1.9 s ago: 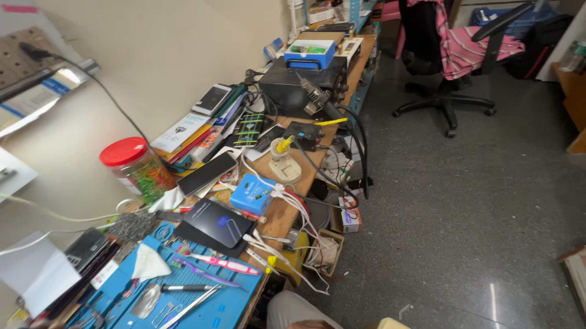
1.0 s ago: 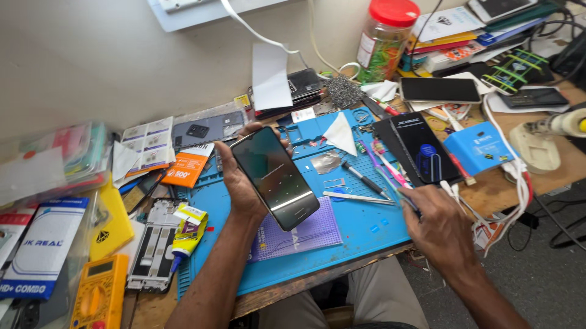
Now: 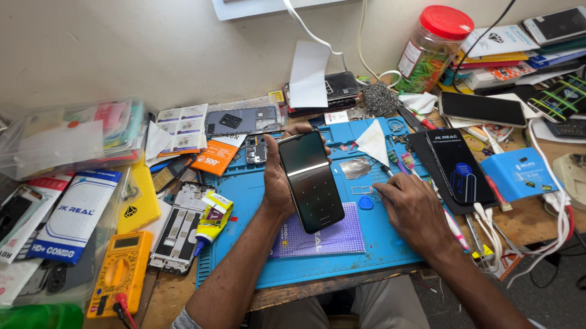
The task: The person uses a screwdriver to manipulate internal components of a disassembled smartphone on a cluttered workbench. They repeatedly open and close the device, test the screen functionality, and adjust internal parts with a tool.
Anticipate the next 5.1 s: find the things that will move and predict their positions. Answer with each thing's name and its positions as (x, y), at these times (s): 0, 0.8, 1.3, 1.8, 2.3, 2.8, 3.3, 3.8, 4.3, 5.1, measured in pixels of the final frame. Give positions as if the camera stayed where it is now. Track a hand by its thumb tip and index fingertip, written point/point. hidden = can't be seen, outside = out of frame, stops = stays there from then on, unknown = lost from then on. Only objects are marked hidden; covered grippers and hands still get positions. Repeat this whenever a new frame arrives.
black-screen smartphone body: (310, 181) (313, 186) (308, 183) (296, 179) (299, 183) (307, 190) (331, 193) (336, 182) (332, 197) (313, 219)
phone back cover with gold rim: hidden hidden hidden hidden hidden hidden hidden hidden (315, 229) (319, 210)
left hand: (263, 135)/(307, 129) (266, 138)/(311, 134) (272, 139)/(309, 135) (246, 143)/(283, 141) (256, 147)/(292, 144) (271, 149)/(306, 141) (276, 152)/(321, 136) (294, 154)/(299, 130) (285, 194)/(294, 167) (276, 205)/(279, 201)
right hand: (382, 199)/(375, 186) (367, 193)/(370, 190) (356, 219)/(362, 195) (351, 229)/(363, 197) (341, 223)/(348, 194) (345, 210)/(340, 198) (363, 205)/(353, 198) (365, 191)/(358, 182) (360, 198)/(352, 190) (356, 251)/(339, 237)

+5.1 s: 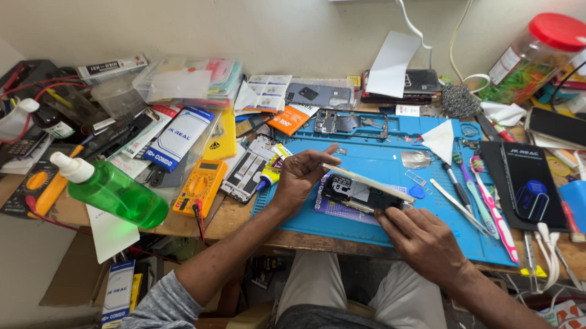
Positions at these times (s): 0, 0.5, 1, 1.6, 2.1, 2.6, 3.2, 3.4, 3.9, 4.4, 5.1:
black-screen smartphone body: (359, 195) (357, 209) (361, 195) stops
phone back cover with gold rim: (368, 183) (363, 191) (363, 200) (356, 236) (348, 235) stops
black and grey precision screwdriver: (456, 185) (456, 185) (456, 185) (456, 185) (448, 180) (378, 159) (307, 136) (308, 137) (308, 140) (337, 137) (359, 143)
left hand: (330, 169)/(333, 164) (316, 195)/(329, 186) (314, 203)/(319, 169) (301, 232)/(316, 215) (272, 187)/(290, 169) (260, 191)/(261, 169) (250, 187)/(248, 169) (249, 186)/(248, 169) (256, 189)/(256, 172) (260, 192)/(261, 175) (321, 194)/(326, 176)
right hand: (394, 230)/(381, 212) (383, 221)/(386, 174) (390, 233)/(386, 201) (392, 272)/(383, 235) (458, 203)/(459, 194) unknown

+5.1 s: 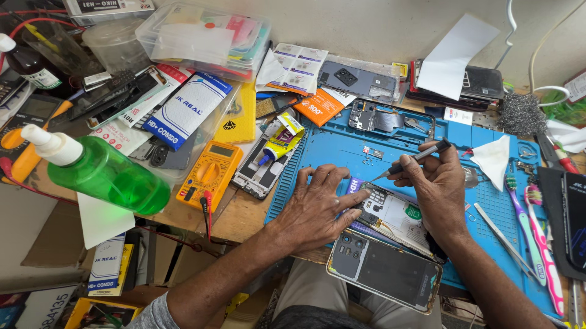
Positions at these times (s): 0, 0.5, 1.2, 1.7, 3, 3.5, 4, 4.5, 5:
black and grey precision screwdriver: (412, 160) (408, 162) (412, 160) (413, 164) (380, 164) (374, 164) (383, 156) (381, 156) (359, 147)
left hand: (358, 217)/(366, 194) (359, 217)/(365, 195) (358, 218)/(365, 195) (359, 218)/(366, 198) (362, 226)/(367, 199) (362, 227)/(367, 201) (372, 237)/(367, 196) (377, 253)/(367, 200) (375, 256)/(363, 200)
right hand: (406, 160)/(419, 149) (401, 160)/(414, 154) (405, 161)/(419, 152) (402, 168)/(418, 157) (374, 165)/(372, 133) (375, 168)/(373, 134) (366, 168)/(370, 132) (376, 169)/(375, 132) (353, 162)/(363, 121)

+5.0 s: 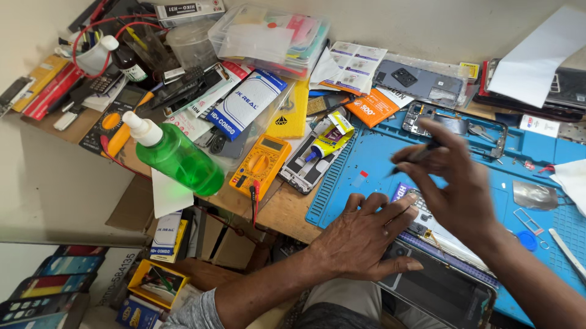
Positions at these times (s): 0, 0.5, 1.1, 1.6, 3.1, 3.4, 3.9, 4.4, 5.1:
black-screen smartphone body: (441, 233) (456, 235) (441, 227) (446, 231) (443, 229) (443, 235) (443, 233) (443, 238) (447, 240)
black and grey precision screwdriver: (412, 157) (376, 154) (457, 169) (466, 189) (453, 199) (424, 190) (427, 189) (424, 190) (438, 188)
left hand: (417, 272)/(410, 213) (413, 274)/(408, 216) (372, 215)/(388, 200) (380, 220)/(395, 202) (382, 227)/(401, 211) (386, 231)/(403, 213) (385, 233)/(402, 214) (384, 236)/(401, 223) (378, 244)/(401, 232)
right hand: (404, 171)/(419, 130) (369, 163)/(380, 131) (451, 172)/(479, 138) (458, 194)/(489, 162) (442, 206)/(467, 174) (413, 204)/(416, 164) (416, 203)/(417, 167) (411, 203)/(413, 163) (423, 202)/(436, 158)

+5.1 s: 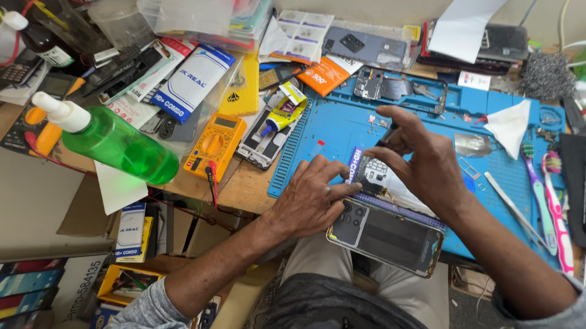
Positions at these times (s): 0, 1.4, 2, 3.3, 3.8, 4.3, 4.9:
black-screen smartphone body: (396, 187) (386, 194) (386, 194) (383, 191) (381, 187) (382, 192) (387, 189)
black and grey precision screwdriver: (385, 140) (345, 123) (332, 127) (390, 157) (374, 168) (362, 166) (360, 167)
left hand: (337, 203)/(357, 188) (273, 157)/(273, 141) (270, 158)/(266, 140) (327, 189)/(343, 173) (346, 209)/(332, 196) (350, 202)/(347, 171) (353, 203)/(356, 179)
right hand: (373, 156)/(380, 111) (340, 130)/(351, 88) (329, 132)/(340, 90) (385, 160)/(403, 123) (364, 182)/(374, 145) (360, 176)/(355, 142) (358, 177)/(356, 142)

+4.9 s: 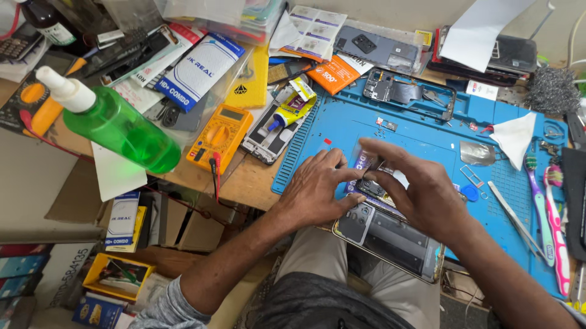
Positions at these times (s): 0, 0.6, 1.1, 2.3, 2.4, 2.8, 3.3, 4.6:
black-screen smartphone body: (398, 190) (394, 189) (399, 191) (404, 181) (404, 181) (404, 181) (411, 185) (412, 189)
black and grey precision screwdriver: (374, 165) (377, 161) (374, 162) (366, 114) (366, 114) (383, 117) (448, 144) (411, 137)
left hand: (360, 202)/(365, 178) (359, 202)/(362, 177) (362, 202)/(364, 178) (357, 194)/(327, 162) (357, 195)/(327, 162) (359, 197)/(331, 162) (379, 208)/(382, 171) (380, 208)/(381, 172)
right hand: (370, 176)/(372, 140) (369, 174)/(370, 136) (367, 174)/(367, 137) (361, 119)/(375, 83) (360, 120)/(375, 84) (383, 119)/(405, 80) (446, 144)/(480, 110) (400, 149)/(413, 109)

